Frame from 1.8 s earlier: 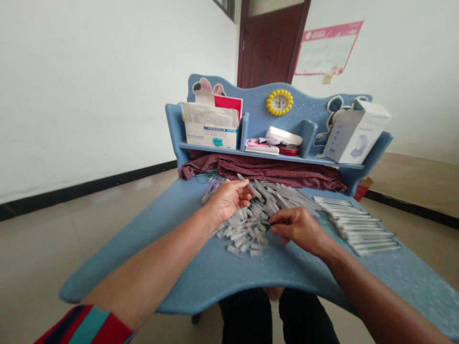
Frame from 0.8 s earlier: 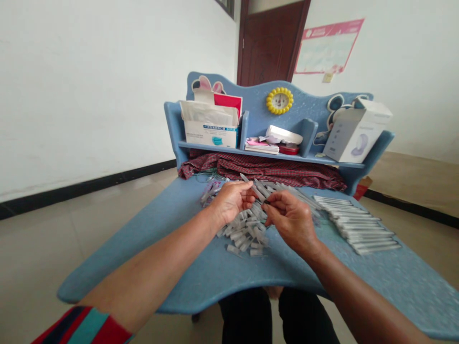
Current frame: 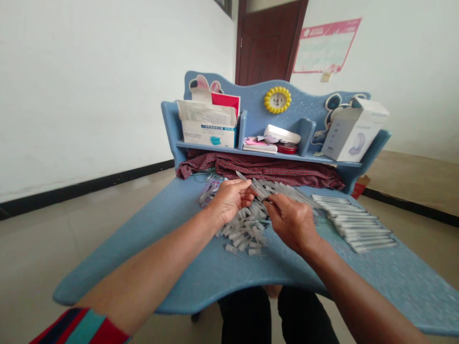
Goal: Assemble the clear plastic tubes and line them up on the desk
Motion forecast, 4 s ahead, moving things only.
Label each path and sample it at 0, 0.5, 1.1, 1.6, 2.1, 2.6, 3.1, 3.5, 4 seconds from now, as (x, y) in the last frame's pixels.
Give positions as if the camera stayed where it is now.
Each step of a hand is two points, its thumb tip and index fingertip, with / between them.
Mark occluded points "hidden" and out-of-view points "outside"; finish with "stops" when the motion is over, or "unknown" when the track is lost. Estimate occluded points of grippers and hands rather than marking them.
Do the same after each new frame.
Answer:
clear plastic pen tube: (252, 186) (253, 186) (254, 185) (254, 186) (255, 186) (257, 184) (258, 185) (258, 186) (267, 188)
left hand: (252, 183)/(254, 187) (253, 183)/(254, 187) (254, 182)/(255, 187) (254, 183)/(256, 187) (255, 184)/(257, 188) (258, 183)/(261, 186) (261, 184)/(261, 188) (263, 185)/(263, 189) (269, 197)/(269, 200)
right hand: (268, 204)/(267, 207) (268, 201)/(269, 216) (266, 203)/(269, 213) (265, 201)/(268, 214) (265, 202)/(266, 217) (271, 201)/(270, 216) (269, 202)/(267, 218) (270, 204)/(267, 222) (287, 201)/(283, 213)

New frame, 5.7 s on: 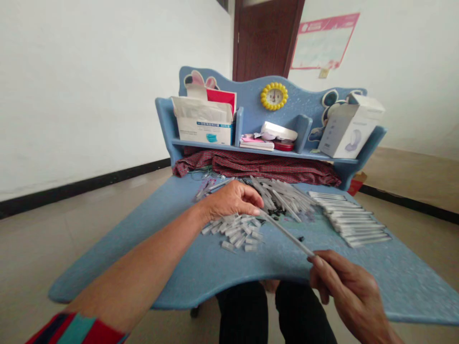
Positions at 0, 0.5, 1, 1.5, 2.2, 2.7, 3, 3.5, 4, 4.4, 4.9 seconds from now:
clear plastic pen tube: (286, 233) (279, 227) (276, 225) (277, 212) (348, 204) (346, 208) (343, 210) (343, 210) hidden hidden hidden
clear plastic pen cap: (261, 212) (261, 202) (262, 204) (265, 200) hidden hidden hidden hidden hidden hidden hidden
left hand: (260, 215)/(262, 210) (265, 199)/(262, 200) (266, 200)/(261, 202) (269, 196)/(265, 198) (274, 216)/(271, 218) (270, 215)/(269, 217) (265, 213)/(266, 215) (254, 219)/(256, 221) (247, 216)/(252, 218) (246, 218)/(250, 221) (244, 222)/(249, 224)
right hand: (315, 264)/(310, 277) (296, 262)/(292, 269) (291, 257)/(288, 265) (286, 236)/(282, 239) (368, 211)/(359, 210) (366, 209)/(354, 204) (359, 211)/(353, 209) (288, 235)/(286, 240) (272, 214)/(275, 214) (265, 206)/(271, 207) (273, 204)/(277, 210)

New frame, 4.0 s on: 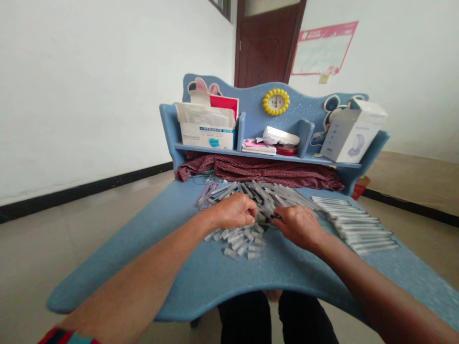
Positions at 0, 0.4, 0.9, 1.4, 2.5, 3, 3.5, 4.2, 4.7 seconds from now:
clear plastic pen tube: hidden hidden hidden hidden hidden hidden (266, 202) (263, 184) (253, 188)
thin pen refill: hidden hidden (268, 225) (285, 217) (269, 225) (271, 223) hidden hidden (271, 216)
left hand: (251, 221)/(256, 224) (249, 224)/(253, 227) (248, 228)/(252, 230) (251, 229)/(254, 231) (254, 230)/(254, 231) (255, 231)/(254, 231) (255, 231)/(254, 231) (257, 208)/(256, 212) (258, 186)/(254, 191)
right hand: (275, 220)/(279, 220) (268, 211)/(274, 212) (277, 209)/(280, 215) (297, 223)/(302, 236) (283, 219)/(287, 226) (283, 217)/(283, 228) (281, 215)/(281, 226) (278, 209)/(285, 224) (278, 229)/(284, 247)

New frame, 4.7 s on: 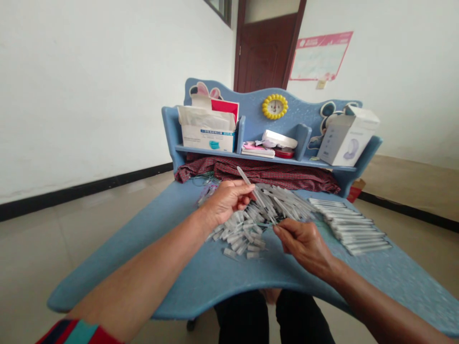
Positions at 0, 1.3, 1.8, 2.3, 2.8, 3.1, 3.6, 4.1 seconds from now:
small black end plug: hidden (307, 246) (280, 220) (275, 210) (273, 213) hidden hidden hidden
left hand: (258, 188)/(254, 192) (258, 185)/(259, 191) (257, 187)/(258, 192) (259, 189)/(259, 194) stops
right hand: (277, 229)/(282, 246) (306, 247)/(308, 253) (282, 227)/(281, 227) (277, 214)/(277, 214) (274, 217)/(274, 214) (272, 214)/(275, 210) (267, 216)/(274, 209) (266, 216)/(273, 207)

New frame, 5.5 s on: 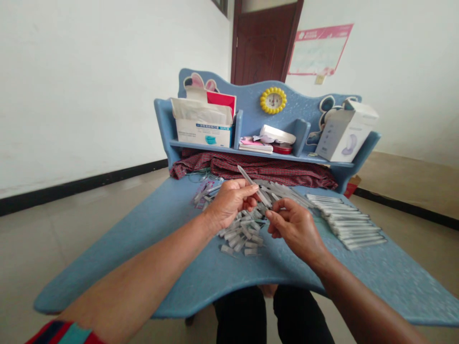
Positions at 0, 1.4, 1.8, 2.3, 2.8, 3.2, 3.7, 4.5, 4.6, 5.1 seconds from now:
right hand: (267, 209)/(271, 216) (274, 206)/(271, 221) (280, 204)/(283, 215) (275, 227)/(273, 226) (270, 232)/(267, 232) (268, 233)/(264, 230) (267, 230)/(263, 226) stops

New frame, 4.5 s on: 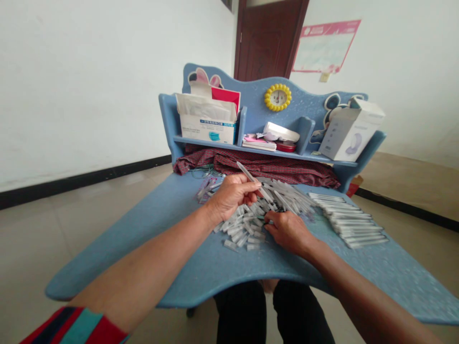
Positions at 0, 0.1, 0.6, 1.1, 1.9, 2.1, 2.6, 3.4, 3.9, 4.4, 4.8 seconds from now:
clear plastic pen tube: (255, 183) (255, 182) (256, 185) (255, 183) (257, 186) (260, 189) (269, 207) (271, 204) (273, 202) (275, 197) (277, 202)
small black end plug: hidden hidden hidden hidden (271, 210) (270, 219) (265, 243) hidden hidden hidden hidden
clear plastic pen cap: hidden hidden hidden hidden (269, 229) (281, 197) (273, 173) (282, 179) (286, 181) (288, 184) (290, 196)
left hand: (262, 186)/(260, 189) (263, 186)/(261, 189) (263, 187)/(261, 190) (262, 187)/(260, 190) (264, 191)/(261, 192) (271, 199)/(267, 201) (276, 222)/(271, 224) (278, 216)/(274, 223) (277, 214)/(275, 223) (277, 204)/(270, 215) (277, 208)/(267, 224)
right hand: (269, 226)/(267, 223) (268, 226)/(266, 223) (268, 226)/(267, 224) (269, 227)/(267, 227) (268, 232)/(268, 237) (280, 199)/(278, 202) (275, 170)/(277, 176) (281, 182)/(283, 185) (280, 183)/(290, 193) (286, 178)/(295, 194) (292, 187)/(296, 203)

